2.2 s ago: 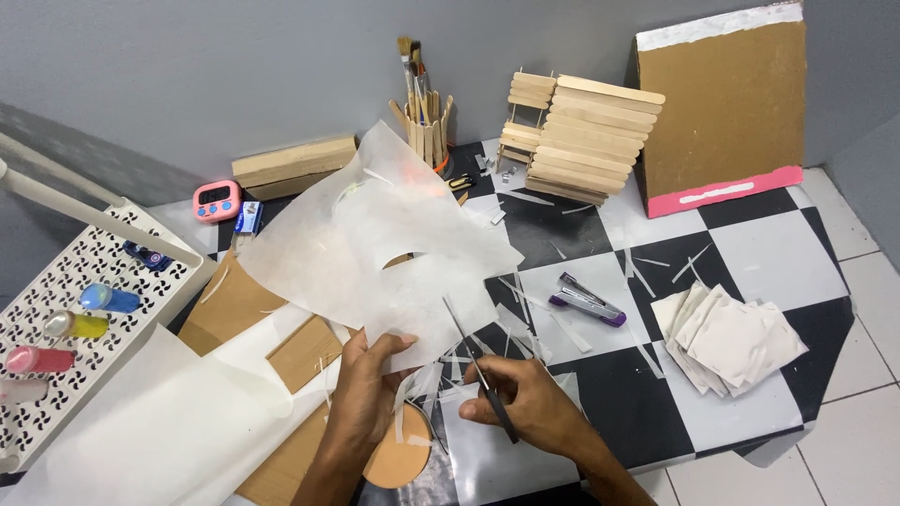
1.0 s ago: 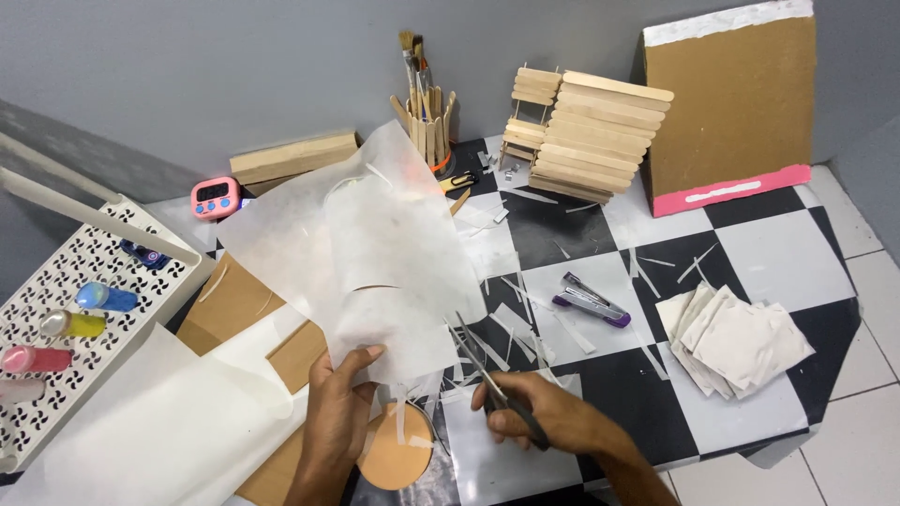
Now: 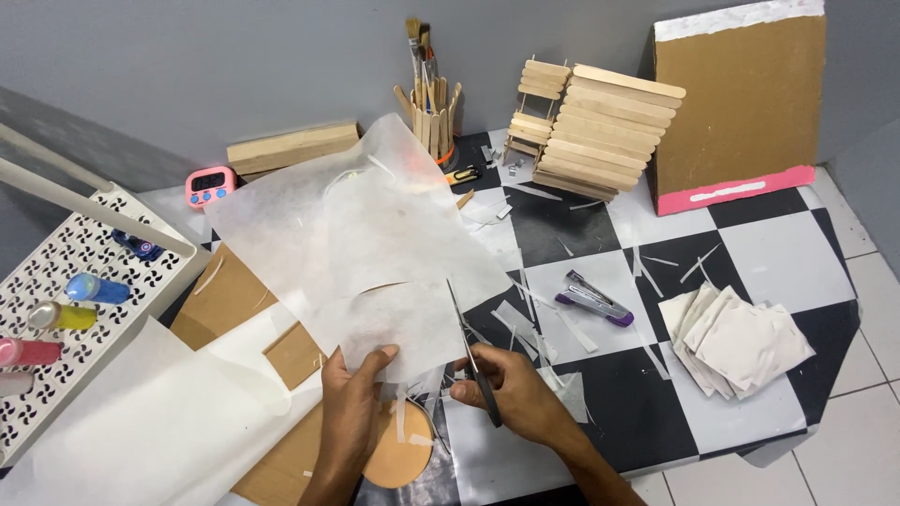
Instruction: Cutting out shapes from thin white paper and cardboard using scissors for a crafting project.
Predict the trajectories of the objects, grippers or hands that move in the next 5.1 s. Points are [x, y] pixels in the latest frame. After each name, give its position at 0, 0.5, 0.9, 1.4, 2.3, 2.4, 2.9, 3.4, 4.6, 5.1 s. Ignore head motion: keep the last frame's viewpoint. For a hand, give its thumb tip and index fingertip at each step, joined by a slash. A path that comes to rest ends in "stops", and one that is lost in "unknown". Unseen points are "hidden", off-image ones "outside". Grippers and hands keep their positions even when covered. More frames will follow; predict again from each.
black-handled scissors: [474, 363] [474, 360] [476, 360] [483, 349] [520, 359] [545, 363] [527, 335] [505, 340] [495, 342] [493, 345]
large translucent white paper sheet: [363, 236] [360, 234] [361, 234] [361, 233] [365, 234] [362, 234] [365, 253] [372, 265] [381, 262] [380, 255]
small white paper square: [401, 330] [397, 329] [395, 330] [402, 329] [410, 338] [405, 342] [408, 370] [417, 396] stops
left hand: [392, 347]/[387, 338] [405, 341]/[389, 322] [405, 345]/[384, 322] [409, 350]/[389, 323] [405, 327]/[396, 292] [402, 329]/[386, 290] [394, 358]/[394, 311] [425, 349]/[410, 365] [428, 362]/[409, 346] [426, 354]/[402, 344]
right hand: [446, 388]/[451, 376] [448, 391]/[458, 380] [452, 394]/[469, 386] [465, 378]/[477, 375] [510, 402]/[515, 381] [556, 413]/[543, 388] [551, 374]/[529, 360] [533, 379]/[512, 366] [526, 383]/[534, 359] [520, 377]/[515, 365]

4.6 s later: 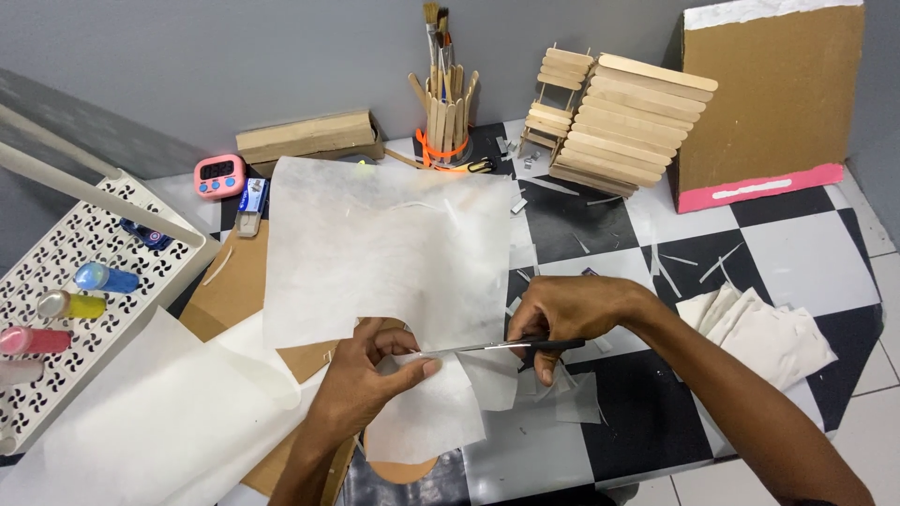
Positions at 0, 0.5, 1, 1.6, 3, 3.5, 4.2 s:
black-handled scissors: [506, 346] [503, 348] [500, 349] [491, 348] [481, 353] stops
large translucent white paper sheet: [390, 260] [389, 254] [386, 256] [383, 260] [417, 259] [401, 309] [401, 309]
small white paper square: [425, 408] [426, 404] [423, 399] [427, 394] [370, 328] [333, 277] [236, 283]
left hand: [436, 363]/[417, 346] [435, 356]/[410, 344] [428, 353]/[406, 342] [433, 352]/[413, 333] [336, 290]/[327, 292] [281, 269]/[270, 264] [183, 280]/[188, 259]
right hand: [537, 388]/[546, 364] [530, 380]/[525, 368] [524, 398]/[518, 374] [511, 393]/[522, 369] [473, 338]/[480, 322] [469, 360]/[446, 317] [470, 302]/[477, 256]

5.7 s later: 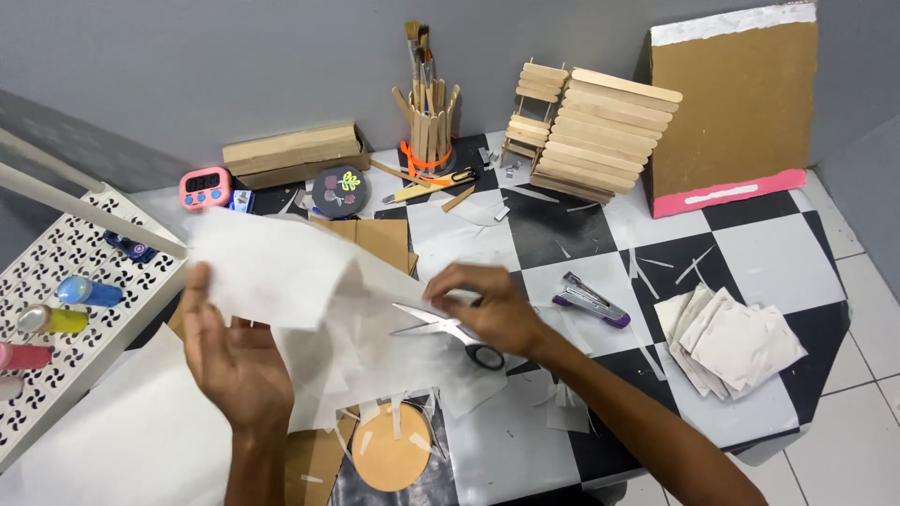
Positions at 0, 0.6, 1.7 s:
black-handled scissors: [451, 326] [498, 314] [498, 314]
large translucent white paper sheet: [380, 335] [332, 310] [251, 292]
small white paper square: [270, 267] [382, 246] [38, 229]
left hand: [207, 309]/[198, 265] [415, 396]/[374, 286] [19, 320]/[8, 320]
right hand: [432, 307]/[425, 300] [430, 343]/[424, 355] [467, 332]/[453, 316]

